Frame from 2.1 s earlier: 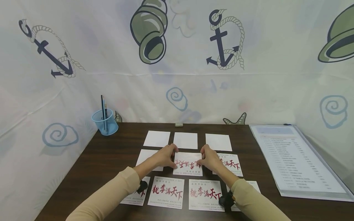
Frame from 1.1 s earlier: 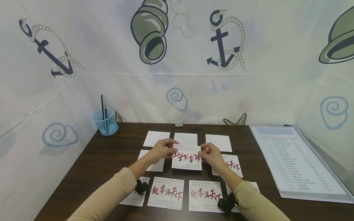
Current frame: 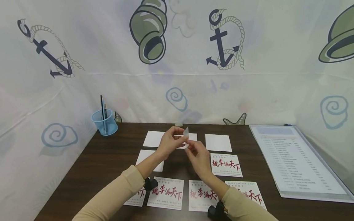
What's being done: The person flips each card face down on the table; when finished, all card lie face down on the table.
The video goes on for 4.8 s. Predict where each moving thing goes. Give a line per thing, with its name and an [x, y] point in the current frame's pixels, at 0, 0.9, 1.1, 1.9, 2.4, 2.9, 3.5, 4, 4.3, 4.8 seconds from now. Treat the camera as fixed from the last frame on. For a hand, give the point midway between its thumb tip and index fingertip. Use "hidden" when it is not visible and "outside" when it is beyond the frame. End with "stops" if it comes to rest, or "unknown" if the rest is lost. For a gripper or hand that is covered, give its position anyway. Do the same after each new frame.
white card with red calligraphy: [186, 136] [188, 146] [187, 154] [185, 163] [184, 164] [187, 165] [190, 164] stops
left hand: [181, 134] [170, 143] [169, 150] [167, 159] [168, 160] [168, 160] [183, 153] [204, 156] [207, 158] [208, 160]
right hand: [181, 145] [195, 145] [193, 152] [191, 161] [192, 161] [192, 162] [208, 151] [232, 157] stops

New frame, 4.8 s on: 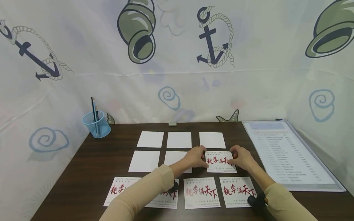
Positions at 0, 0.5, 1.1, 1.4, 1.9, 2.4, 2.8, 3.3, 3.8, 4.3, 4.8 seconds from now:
white card with red calligraphy: [221, 162] [220, 161] [219, 161] [216, 157] [213, 149] [210, 139] [210, 136] [206, 139] [208, 140] [212, 153] [214, 160]
left hand: [202, 158] [202, 157] [202, 154] [201, 147] [199, 141] [199, 136] [202, 133] [194, 133] [191, 138] [195, 151] [196, 158]
right hand: [225, 156] [226, 156] [226, 152] [224, 150] [207, 150] [202, 150] [205, 147] [215, 142] [218, 142] [220, 153] [222, 159]

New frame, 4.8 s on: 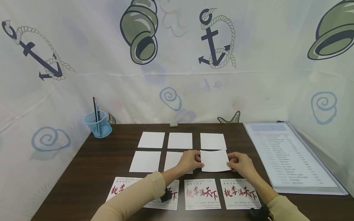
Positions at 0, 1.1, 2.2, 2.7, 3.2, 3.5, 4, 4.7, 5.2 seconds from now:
white card with red calligraphy: [121, 188] [121, 188] [121, 188] [121, 188] [125, 191] [124, 191] [124, 193] [130, 180] [143, 171]
left hand: [197, 159] [197, 164] [131, 167] [112, 180] [113, 183] [112, 184] [112, 183] [117, 170] [131, 160]
right hand: [223, 160] [224, 163] [153, 173] [137, 183] [137, 185] [137, 185] [137, 184] [144, 168] [157, 161]

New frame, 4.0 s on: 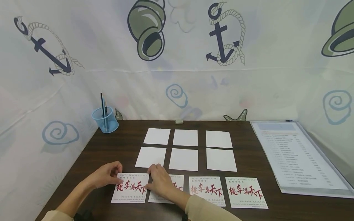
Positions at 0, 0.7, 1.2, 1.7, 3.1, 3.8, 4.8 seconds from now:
white card with red calligraphy: [131, 188] [138, 175] [151, 167] [159, 162] [166, 150] [161, 153] [157, 149]
left hand: [118, 177] [123, 165] [137, 156] [144, 151] [154, 142] [154, 139] [139, 148]
right hand: [143, 180] [150, 164] [163, 157] [169, 154] [155, 157] [160, 153] [167, 152]

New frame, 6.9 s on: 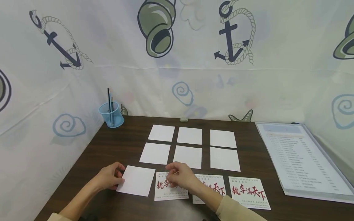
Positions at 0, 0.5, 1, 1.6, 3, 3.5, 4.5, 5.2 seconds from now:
white card with red calligraphy: [171, 185] [171, 185] [172, 185] [172, 184] [175, 169] [180, 152] [175, 155] [170, 180]
left hand: [120, 175] [132, 169] [156, 177] [158, 178] [160, 159] [167, 147] [157, 152] [154, 172]
right hand: [161, 173] [176, 176] [177, 177] [178, 178] [185, 158] [169, 162] [184, 155] [180, 177]

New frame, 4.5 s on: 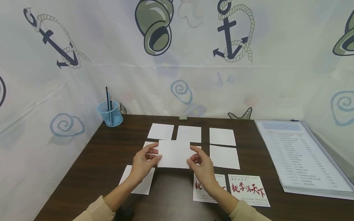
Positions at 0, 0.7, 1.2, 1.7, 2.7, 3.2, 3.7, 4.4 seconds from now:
white card with red calligraphy: [174, 154] [170, 179] [170, 184] stops
left hand: [156, 151] [154, 171] [154, 176] [154, 176] [187, 178] [191, 180] [191, 181] [192, 175]
right hand: [184, 154] [180, 175] [179, 179] [180, 179] [213, 174] [214, 177] [214, 178] [216, 172]

